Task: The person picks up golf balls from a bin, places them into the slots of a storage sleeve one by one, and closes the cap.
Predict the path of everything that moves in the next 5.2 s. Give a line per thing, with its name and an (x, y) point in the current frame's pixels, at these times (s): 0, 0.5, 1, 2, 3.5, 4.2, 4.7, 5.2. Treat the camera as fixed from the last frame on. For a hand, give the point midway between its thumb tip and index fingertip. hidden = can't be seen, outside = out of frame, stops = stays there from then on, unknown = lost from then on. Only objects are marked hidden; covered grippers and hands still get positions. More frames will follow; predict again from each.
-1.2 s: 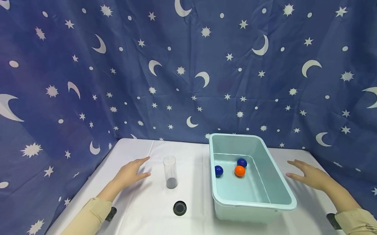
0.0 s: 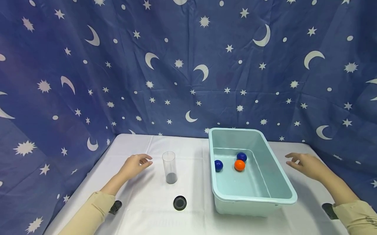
left hand: (151, 160) (157, 161) (163, 162) (173, 163) (174, 168) stops
right hand: (286, 161) (283, 156) (280, 149) (259, 143) (226, 151) (221, 156) (219, 160) (217, 164)

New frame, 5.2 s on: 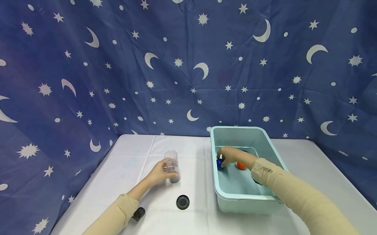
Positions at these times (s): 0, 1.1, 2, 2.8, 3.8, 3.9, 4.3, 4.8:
clear plastic storage sleeve: (172, 166) (172, 167) (173, 166) (178, 156) (185, 151) (186, 150) (193, 147) (196, 146)
blue golf ball: (221, 164) (221, 160) (226, 155) (226, 144) (222, 134) (222, 133) (218, 133) (214, 134)
left hand: (176, 168) (176, 168) (177, 167) (182, 159) (189, 153) (190, 152) (195, 150) (198, 150)
right hand: (219, 163) (219, 160) (224, 154) (226, 144) (223, 134) (222, 133) (218, 133) (215, 133)

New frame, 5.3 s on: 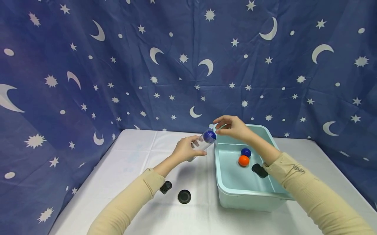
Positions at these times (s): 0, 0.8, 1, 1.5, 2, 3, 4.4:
clear plastic storage sleeve: (200, 144) (198, 146) (196, 148) (193, 150) (189, 152) (185, 158) (180, 157)
blue golf ball: (210, 136) (191, 150) (190, 151) (187, 154) (184, 156) (180, 163) (176, 162)
left hand: (204, 147) (201, 149) (200, 149) (197, 151) (193, 153) (188, 159) (184, 158)
right hand: (215, 128) (220, 130) (222, 131) (224, 133) (226, 137) (230, 148) unknown

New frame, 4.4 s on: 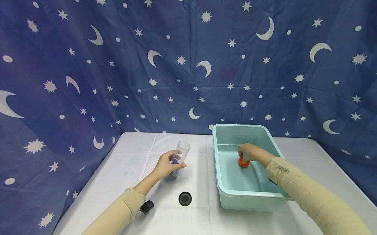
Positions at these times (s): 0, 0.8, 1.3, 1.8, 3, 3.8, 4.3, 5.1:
clear plastic storage sleeve: (180, 159) (181, 160) (180, 160) (180, 160) (181, 160) (182, 159) (186, 156) (193, 151)
blue golf ball: (176, 164) (177, 165) (176, 166) (176, 166) (177, 166) (178, 165) (181, 163) (187, 156)
orange golf ball: hidden (244, 164) (245, 164) (243, 165) (235, 153) (237, 146) (237, 139) (235, 133)
left hand: (183, 160) (184, 160) (184, 161) (184, 161) (184, 161) (186, 160) (190, 157) (197, 153)

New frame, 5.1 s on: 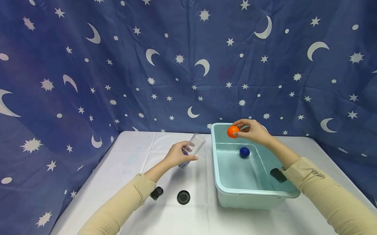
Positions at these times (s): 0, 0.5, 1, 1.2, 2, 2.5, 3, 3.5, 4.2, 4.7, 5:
clear plastic storage sleeve: (191, 150) (196, 147) (199, 146) (200, 147) (197, 149) (195, 150) (193, 151) (191, 151) stops
blue golf ball: (186, 155) (189, 151) (192, 150) (193, 151) hidden hidden hidden hidden hidden hidden hidden
orange golf ball: (233, 132) (222, 131) (215, 133) (213, 133) (196, 149) (193, 150) (192, 151) (190, 151) stops
left hand: (195, 152) (199, 149) (203, 149) (204, 149) (201, 151) (198, 152) (197, 153) (195, 153) stops
right hand: (233, 131) (222, 130) (215, 131) (213, 131) (217, 131) (219, 132) (224, 134) (227, 136) (235, 144) (240, 151) (241, 152)

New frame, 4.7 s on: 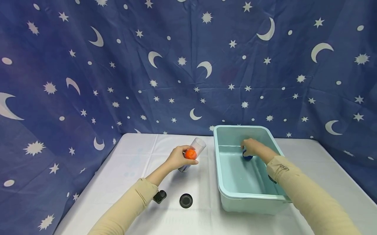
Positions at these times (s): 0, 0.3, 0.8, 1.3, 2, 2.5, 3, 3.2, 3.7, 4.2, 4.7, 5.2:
blue golf ball: (247, 155) (247, 155) (248, 161) (248, 161) (247, 157) (244, 152) (242, 147) (241, 144) (244, 141) (244, 136) (234, 132) (228, 133)
right hand: (243, 153) (244, 155) (246, 160) (245, 161) (243, 157) (241, 150) (240, 147) (240, 143) (242, 141) (242, 136) (234, 131) (228, 132)

